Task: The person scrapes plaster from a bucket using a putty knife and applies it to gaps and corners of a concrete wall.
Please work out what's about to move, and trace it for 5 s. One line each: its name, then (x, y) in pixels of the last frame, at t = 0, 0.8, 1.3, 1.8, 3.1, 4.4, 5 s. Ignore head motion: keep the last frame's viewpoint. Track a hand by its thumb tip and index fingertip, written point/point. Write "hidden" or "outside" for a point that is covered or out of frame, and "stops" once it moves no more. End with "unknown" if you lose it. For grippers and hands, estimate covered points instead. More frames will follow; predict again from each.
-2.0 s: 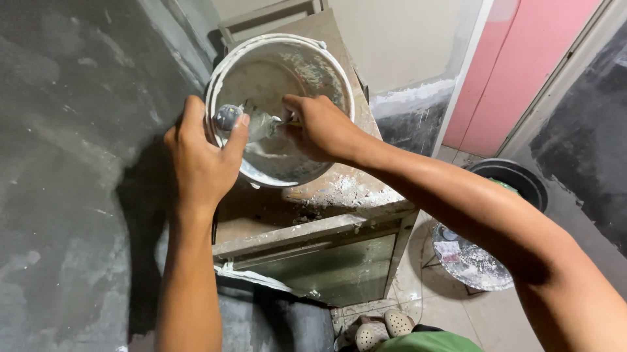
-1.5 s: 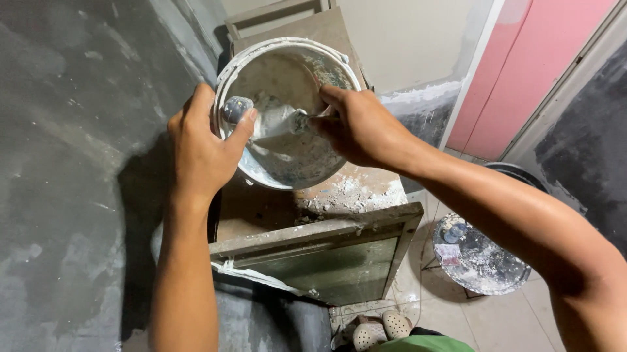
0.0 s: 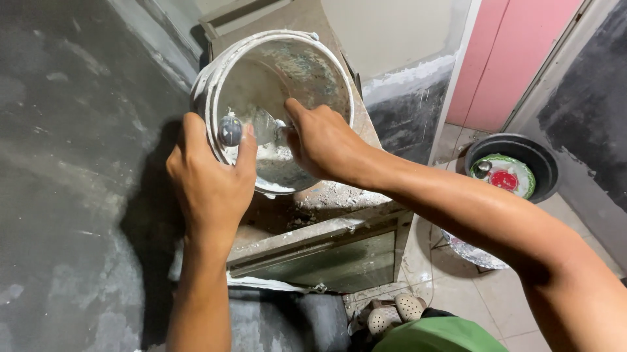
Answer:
putty knife with yellow and black handle: (280, 132) (262, 136) (278, 138) (299, 84) (319, 99) outside outside
white plaster bucket with red label: (276, 112) (258, 122) (248, 116) (233, 107) (258, 135) hidden hidden
scraper with gray and red handle: (230, 131) (205, 136) (193, 123) (188, 116) (178, 130) hidden hidden
left hand: (250, 127)/(216, 131) (226, 130)/(191, 139) (214, 119)/(182, 126) (184, 96)/(181, 100) (166, 237)/(155, 240) unknown
right hand: (287, 130)/(293, 118) (280, 130)/(288, 127) (314, 129)/(310, 134) (351, 75)/(343, 76) (348, 110)/(351, 102) outside outside

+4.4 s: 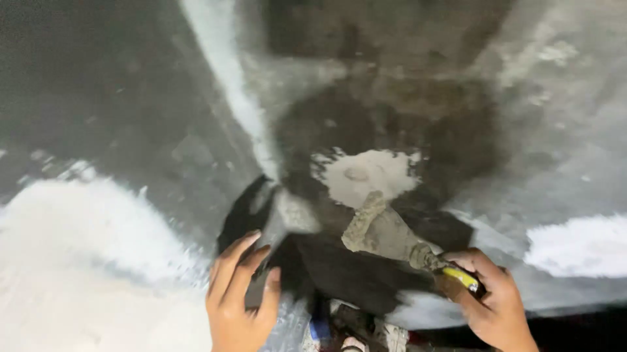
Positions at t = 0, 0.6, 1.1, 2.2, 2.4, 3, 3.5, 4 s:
putty knife with yellow and black handle: (419, 255) (347, 254) (301, 254) outside hidden hidden hidden hidden
left hand: (272, 270)/(265, 252) outside outside outside outside unknown
right hand: (443, 280)/(444, 263) (367, 266)/(364, 251) (327, 262)/(323, 257) outside unknown

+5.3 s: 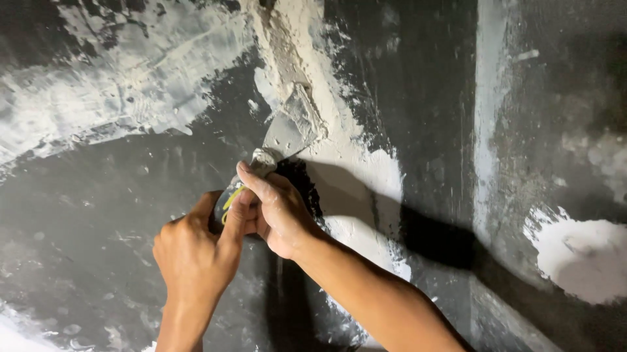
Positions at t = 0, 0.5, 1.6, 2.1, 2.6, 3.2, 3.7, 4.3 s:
putty knife with yellow and black handle: (264, 158) (255, 171) (265, 152) (267, 138) (269, 142) (261, 164) (263, 221) (387, 137)
left hand: (242, 201)/(223, 193) (233, 215)/(214, 208) (246, 192)/(220, 188) (253, 171)/(221, 182) (252, 182)/(225, 192) (245, 209)/(212, 230) (272, 270)/(253, 267) (263, 261)/(254, 265)
right hand: (247, 168)/(248, 194) (235, 180)/(235, 203) (248, 158)/(249, 178) (256, 140)/(258, 169) (258, 145)/(258, 174) (246, 172)/(244, 197) (257, 245)/(251, 251) (392, 140)/(393, 140)

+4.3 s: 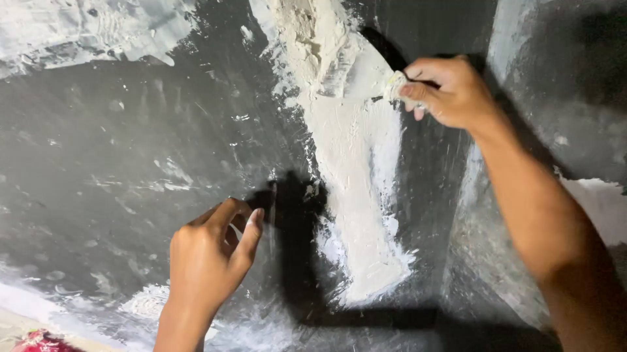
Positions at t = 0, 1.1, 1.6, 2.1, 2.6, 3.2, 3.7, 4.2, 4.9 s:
putty knife with yellow and black handle: (394, 86) (386, 27) (409, 5) (415, 18) (421, 34) (418, 36) (397, 71) (380, 90) (355, 100)
left hand: (258, 214)/(248, 217) (262, 156)/(253, 149) (262, 157)/(254, 153) (261, 157)/(252, 154) (260, 158)/(253, 156) (259, 159)/(251, 157) stops
right hand: (399, 90)/(399, 91) (399, 30)/(409, 22) (413, 16)/(427, 10) unknown

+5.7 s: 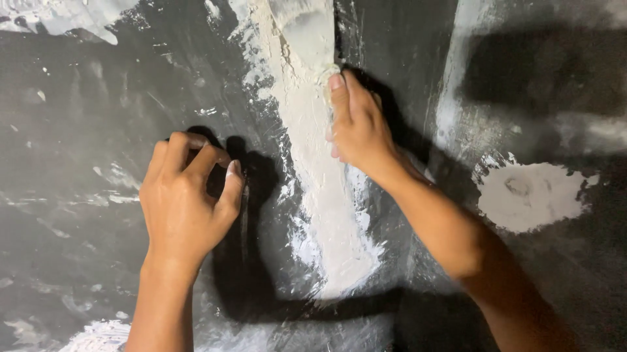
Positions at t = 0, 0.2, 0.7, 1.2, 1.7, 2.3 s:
putty knife with yellow and black handle: (328, 75) (337, 110) (330, 104) (316, 85) (359, 52) (336, 29)
right hand: (340, 81)/(331, 86) (344, 117)/(340, 120) (343, 108)/(340, 127) (329, 90)/(324, 96) (367, 55)/(373, 62) (338, 34)/(369, 3)

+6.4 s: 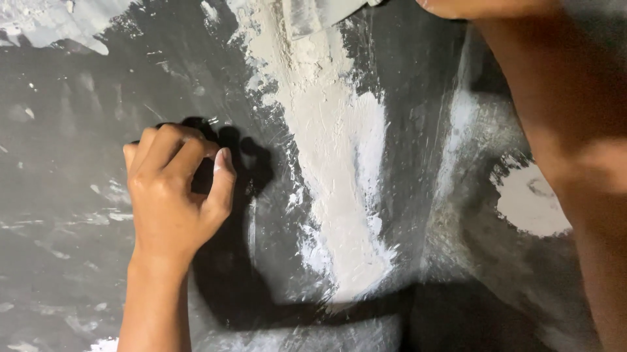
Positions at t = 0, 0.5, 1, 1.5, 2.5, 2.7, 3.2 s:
putty knife with yellow and black handle: hidden hidden hidden (405, 14) (363, 109) (375, 140) (352, 123)

